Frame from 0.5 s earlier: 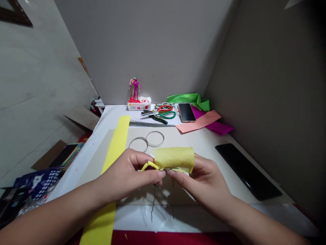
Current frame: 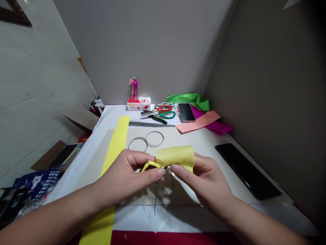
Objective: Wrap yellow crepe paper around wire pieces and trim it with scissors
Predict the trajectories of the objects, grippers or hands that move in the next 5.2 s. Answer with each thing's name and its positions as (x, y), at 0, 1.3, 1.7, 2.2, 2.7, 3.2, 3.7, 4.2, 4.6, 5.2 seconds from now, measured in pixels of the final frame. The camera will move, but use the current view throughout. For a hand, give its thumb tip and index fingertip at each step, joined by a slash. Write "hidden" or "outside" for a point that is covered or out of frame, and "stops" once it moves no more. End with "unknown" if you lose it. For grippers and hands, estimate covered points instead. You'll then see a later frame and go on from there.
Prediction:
yellow crepe paper piece: (175, 157) (177, 161) (176, 163) (176, 171) (166, 177) (163, 209) (166, 205) (169, 201) (169, 200) (155, 180)
twisted wire figure frame: (156, 182) (158, 186) (151, 192) (151, 194) (149, 196) (144, 194) (146, 189) (149, 187) (150, 189) (156, 195)
left hand: (164, 170)/(164, 179) (166, 175)/(166, 185) (160, 184)/(164, 189) (153, 181)/(159, 187) (162, 186)/(165, 182) (156, 178)/(154, 192) (158, 176)/(154, 188) (161, 177)/(162, 184) (159, 179)/(152, 190) (169, 175)/(162, 201)
right hand: (171, 168)/(163, 158) (168, 171)/(160, 174) (172, 177)/(161, 182) (179, 188)/(165, 195) (177, 194)/(174, 199) (172, 187)/(158, 190) (170, 172)/(163, 172) (168, 172)/(162, 174) (167, 172)/(166, 173) (173, 171)/(171, 177)

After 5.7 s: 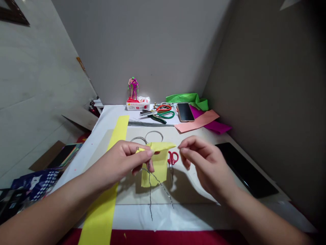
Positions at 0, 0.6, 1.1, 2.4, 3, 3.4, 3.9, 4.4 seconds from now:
yellow crepe paper piece: (157, 160) (170, 161) (170, 160) (176, 154) (184, 147) (213, 171) (169, 208) (170, 200)
twisted wire figure frame: (150, 174) (154, 173) (156, 183) (158, 187) (158, 188) (155, 184) (147, 183) (147, 180)
left hand: (154, 151)/(153, 170) (160, 160)/(158, 177) (161, 170)/(160, 184) (166, 172)/(165, 189) (164, 173)/(165, 188) (158, 169)/(157, 185) (155, 165)/(151, 176) (158, 167)/(150, 180)
right hand: (180, 148)/(180, 153) (170, 155)/(169, 166) (166, 163)/(164, 171) (165, 162)/(166, 167) (166, 164)/(164, 170) (169, 178)/(158, 174) (169, 190)/(154, 189) (228, 197)/(183, 179)

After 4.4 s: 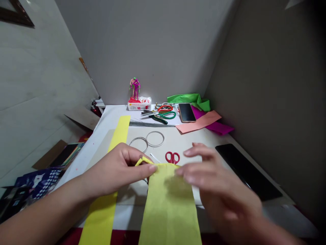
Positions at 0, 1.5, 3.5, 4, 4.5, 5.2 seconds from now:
yellow crepe paper piece: (170, 203) (170, 163) (165, 202) (163, 203) (170, 196) (169, 196)
twisted wire figure frame: (147, 181) (142, 178) (150, 183) (146, 191) (146, 177) (148, 184)
left hand: (159, 169)/(150, 182) (156, 173)/(157, 182) (158, 173)/(145, 182) (159, 178)/(160, 185) (155, 162)/(154, 173) (154, 170)/(156, 180)
right hand: (231, 202)/(183, 182) (166, 160)/(163, 180) (171, 225)/(151, 199) (168, 220)/(149, 209) unknown

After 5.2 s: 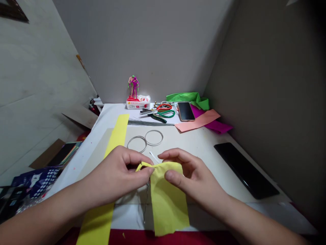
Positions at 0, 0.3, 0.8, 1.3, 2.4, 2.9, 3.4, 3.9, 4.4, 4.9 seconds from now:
yellow crepe paper piece: (169, 197) (169, 201) (161, 169) (174, 162) (176, 151) (184, 147) (193, 148) (197, 196) (171, 216) (154, 213)
twisted wire figure frame: (147, 185) (149, 187) (149, 182) (151, 182) (156, 193) (160, 192) (157, 190) (154, 188) (147, 191) (142, 194)
left hand: (153, 170)/(156, 180) (155, 172)/(155, 185) (154, 170)/(152, 184) (162, 178)/(170, 185) (169, 182)/(166, 200) (170, 178)/(166, 200) (164, 177)/(164, 197) (157, 178)/(152, 193) (160, 173)/(161, 182) (159, 176)/(154, 184)
right hand: (161, 172)/(160, 160) (164, 170)/(166, 175) (160, 178)/(157, 182) (164, 167)/(165, 184) (169, 168)/(164, 167) (169, 170)/(170, 173) (170, 173)/(168, 173) (178, 190)/(161, 185) (174, 198)/(159, 189) (173, 215)/(159, 213)

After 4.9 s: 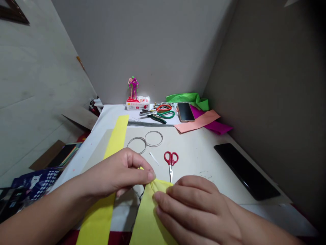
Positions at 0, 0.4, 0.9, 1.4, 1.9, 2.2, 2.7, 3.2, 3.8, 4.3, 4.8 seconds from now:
yellow crepe paper piece: (152, 214) (164, 205) (170, 206) (166, 206) (163, 202) (161, 196) (160, 181) (162, 187) (153, 179) (169, 177) (165, 151)
twisted wire figure frame: (140, 195) (140, 187) (143, 185) (140, 189) (140, 187) (140, 183) (140, 178) (145, 184) (140, 195) (136, 209) (144, 182)
left hand: (157, 177)/(152, 185) (155, 165)/(152, 178) (155, 165)/(151, 178) (151, 175)/(148, 183) (151, 178)/(153, 183) (149, 179)/(153, 183) (153, 175)/(158, 176) (156, 169)/(154, 184) (157, 177)/(147, 200) (159, 185)/(146, 209) (156, 166)/(153, 180)
right hand: (170, 216)/(156, 214) (169, 176)/(168, 156) (167, 176)/(166, 168) (182, 159)/(170, 158) (165, 174)/(159, 176) (162, 174)/(159, 179) (163, 172)/(160, 174) (162, 172)/(162, 176) (163, 176)/(160, 180) (179, 161)/(173, 166) (171, 153)/(161, 177)

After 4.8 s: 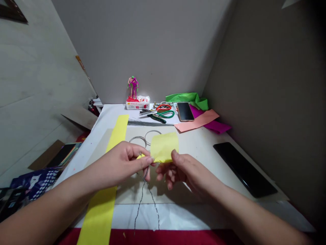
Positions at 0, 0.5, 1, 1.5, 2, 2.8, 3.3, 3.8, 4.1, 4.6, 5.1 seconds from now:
yellow crepe paper piece: (165, 148) (169, 147) (178, 149) (177, 154) (183, 155) (176, 142) (174, 144) (172, 150) (176, 151) (173, 148) (176, 152)
twisted wire figure frame: (145, 178) (146, 184) (151, 187) (149, 189) (150, 186) (151, 178) (152, 182) (152, 180) (152, 177) (152, 178) (151, 184)
left hand: (156, 162)/(153, 176) (159, 168)/(154, 185) (162, 170)/(157, 190) (160, 176)/(156, 192) (159, 174)/(156, 190) (158, 163)/(159, 179) (159, 167)/(161, 182) (159, 167)/(164, 181) (158, 164)/(158, 177) (162, 162)/(161, 178) (160, 170)/(159, 185)
right hand: (171, 150)/(161, 173) (163, 160)/(163, 170) (162, 162)/(163, 159) (159, 166)/(163, 163) (160, 165)/(162, 162) (166, 158)/(163, 164) (166, 162)/(164, 166) (161, 165)/(162, 171) (163, 162)/(164, 172) (169, 155)/(162, 165) (167, 162)/(165, 168)

